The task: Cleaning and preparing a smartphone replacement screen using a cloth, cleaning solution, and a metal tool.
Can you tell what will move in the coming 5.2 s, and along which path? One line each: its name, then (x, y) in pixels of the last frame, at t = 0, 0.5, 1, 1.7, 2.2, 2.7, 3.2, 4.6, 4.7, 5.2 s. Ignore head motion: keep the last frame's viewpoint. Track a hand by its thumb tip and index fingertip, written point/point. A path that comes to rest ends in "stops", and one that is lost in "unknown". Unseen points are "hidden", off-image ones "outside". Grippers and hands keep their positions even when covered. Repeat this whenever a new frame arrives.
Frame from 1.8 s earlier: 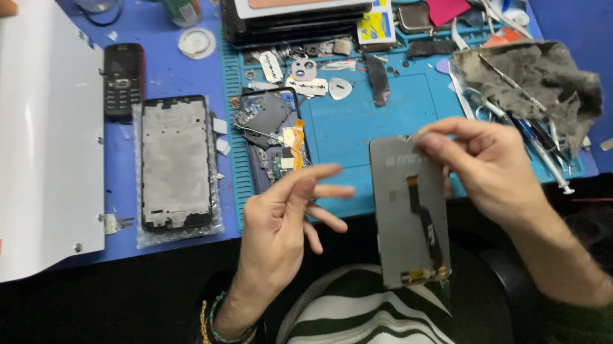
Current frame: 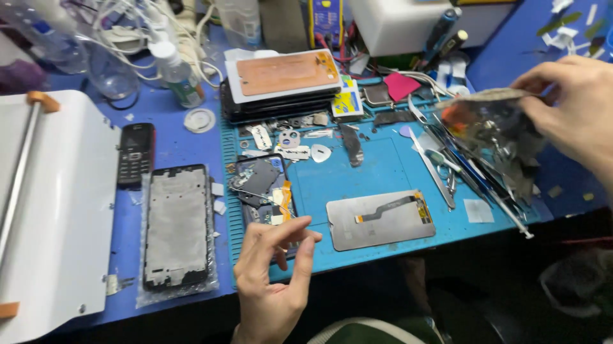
gray cleaning cloth: (498, 134) (487, 175) (464, 262) (301, 285) (324, 312) (380, 310) (331, 254) (293, 237) (293, 235) (304, 330)
left hand: (311, 245)/(307, 221) (311, 255)/(308, 227) outside/(361, 235) (259, 277)/(281, 271) outside (307, 321)/(322, 259) (317, 294)/(306, 284) (274, 241)/(298, 212) (274, 241)/(300, 213) (290, 321)/(310, 309)

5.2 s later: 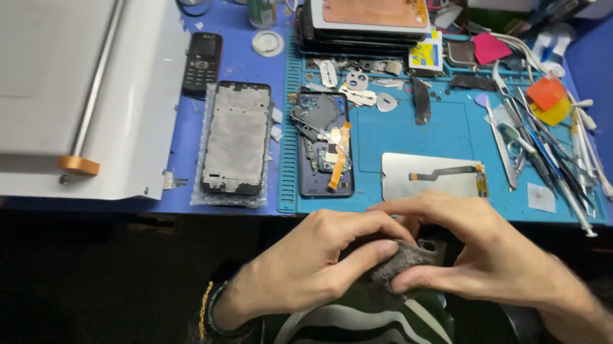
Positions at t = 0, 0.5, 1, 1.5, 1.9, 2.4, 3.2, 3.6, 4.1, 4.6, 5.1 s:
gray cleaning cloth: (404, 263) (337, 211) (287, 184) (249, 183) (347, 206) (354, 211) (333, 232) (325, 225) (367, 217) (454, 250) (554, 245)
clear spray bottle: (194, 5) (194, 5) (194, 5) outside (418, 284) (417, 276) outside outside outside outside hidden
left hand: (384, 253)/(404, 248) (324, 225)/(316, 212) (275, 195)/(269, 186) (247, 159)/(259, 148) (337, 187)/(351, 178) (343, 185)/(370, 174) (328, 198)/(346, 200) (321, 197)/(336, 202) (361, 216)/(372, 209) (451, 245)/(435, 236) (487, 255)/(485, 231)
right hand: (395, 295)/(380, 221) (334, 27)/(322, 9) outside outside (412, 276)/(376, 225) (406, 267)/(387, 259) outside outside (359, 229)/(350, 191) (447, 271)/(439, 250) (594, 222)/(568, 233)

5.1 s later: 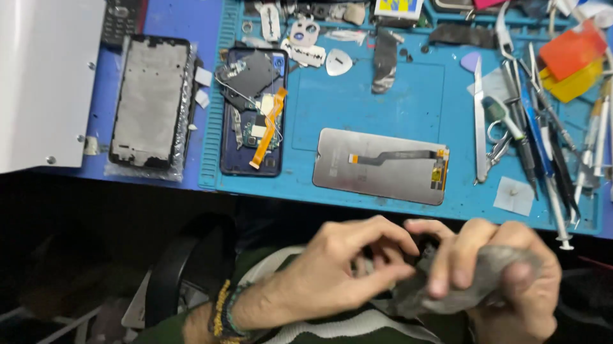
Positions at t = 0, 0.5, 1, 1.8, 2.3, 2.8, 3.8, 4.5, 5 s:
smartphone replacement screen: (381, 166) (394, 172) (388, 171) (381, 181) (356, 139) (346, 127) (362, 154) (352, 148) (357, 163)
gray cleaning cloth: (465, 279) (553, 230) (541, 213) (475, 191) (432, 191) (416, 213) (433, 182) (423, 174) (438, 181)
left hand: (395, 267)/(401, 240) (384, 205)/(378, 112) (377, 206)/(362, 133) (373, 215)/(319, 102) (372, 139)/(367, 119) (365, 130)/(359, 104) (380, 152)/(375, 113) (372, 151)/(368, 115) (373, 159)/(379, 128)
right hand: (524, 264)/(490, 267) (540, 223)/(561, 210) (517, 201)/(544, 187) (429, 195)/(451, 175) (427, 180)/(424, 160) (410, 197)/(407, 190) (408, 179)/(412, 183) (402, 172)/(404, 173) (460, 155)/(440, 136)

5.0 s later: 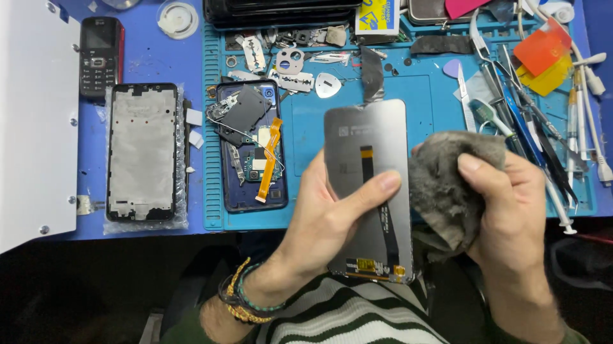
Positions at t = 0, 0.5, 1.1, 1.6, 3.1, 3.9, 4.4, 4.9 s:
smartphone replacement screen: (370, 186) (359, 164) (379, 186) (357, 164) (389, 207) (379, 203) (376, 233) (371, 289)
gray cleaning cloth: (450, 191) (439, 222) (439, 199) (439, 227) (459, 188) (442, 192) (429, 203) (443, 250)
left hand: (390, 185)/(387, 149) (387, 167)/(373, 133) (399, 185)/(389, 149) (386, 169)/(374, 139) (413, 221)/(412, 177) (403, 217)/(405, 172) (392, 203)/(389, 201) (385, 246)/(385, 243)
right hand: (469, 163)/(445, 146) (431, 199)/(415, 179) (412, 198)/(417, 204) (423, 203)/(422, 208) (447, 167)/(449, 162) (434, 169)/(433, 156) (409, 205)/(409, 200) (429, 231)/(422, 228)

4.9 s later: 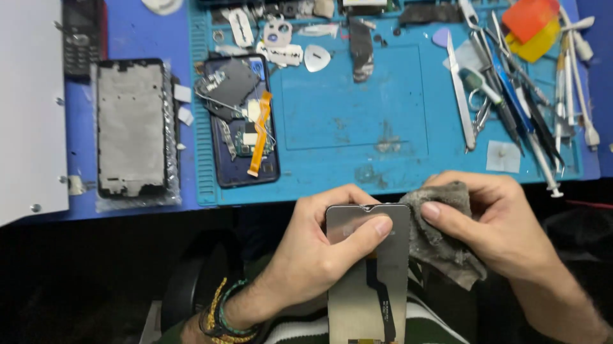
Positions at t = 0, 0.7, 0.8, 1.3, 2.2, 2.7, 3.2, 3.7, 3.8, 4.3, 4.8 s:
smartphone replacement screen: (369, 275) (372, 289) (371, 290) (366, 294) (365, 290) (374, 291) (375, 292) (381, 292) (376, 292) (377, 292) (383, 293)
gray cleaning cloth: (443, 231) (452, 214) (450, 213) (414, 198) (417, 199) (398, 198) (389, 200) (392, 199) (410, 201) (409, 200) (392, 197)
left hand: (382, 230)/(382, 228) (389, 248)/(383, 262) (389, 250)/(385, 262) (383, 250)/(359, 267) (382, 247)/(354, 265) (394, 252)/(385, 261) (394, 256)/(372, 273) (400, 255)/(403, 251) (397, 253)/(380, 259) (394, 255)/(362, 276) (396, 258)/(377, 272)
right hand: (427, 213)/(421, 209) (437, 225)/(429, 221) (435, 226)/(427, 221) (406, 223)/(410, 224) (412, 225)/(418, 224) (386, 223)/(395, 224) (381, 224)/(391, 224) (382, 224)/(392, 224) (394, 226)/(400, 228) (396, 225)/(401, 222) (384, 221)/(390, 220)

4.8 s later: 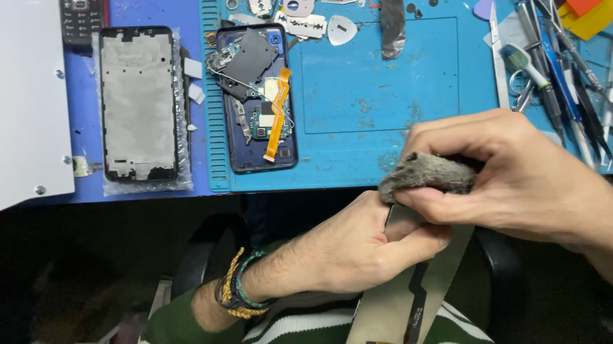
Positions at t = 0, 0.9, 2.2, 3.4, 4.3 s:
gray cleaning cloth: (426, 176) (443, 181) (455, 185) (450, 183) (446, 183)
left hand: (431, 242)/(407, 257) (423, 244)/(390, 262) (429, 241)/(403, 260) (438, 249)/(417, 258) (428, 240)/(398, 263)
right hand: (415, 202)/(422, 201) (426, 209)/(430, 211) (443, 213)/(453, 216) (429, 208)/(442, 209) (438, 212)/(448, 213)

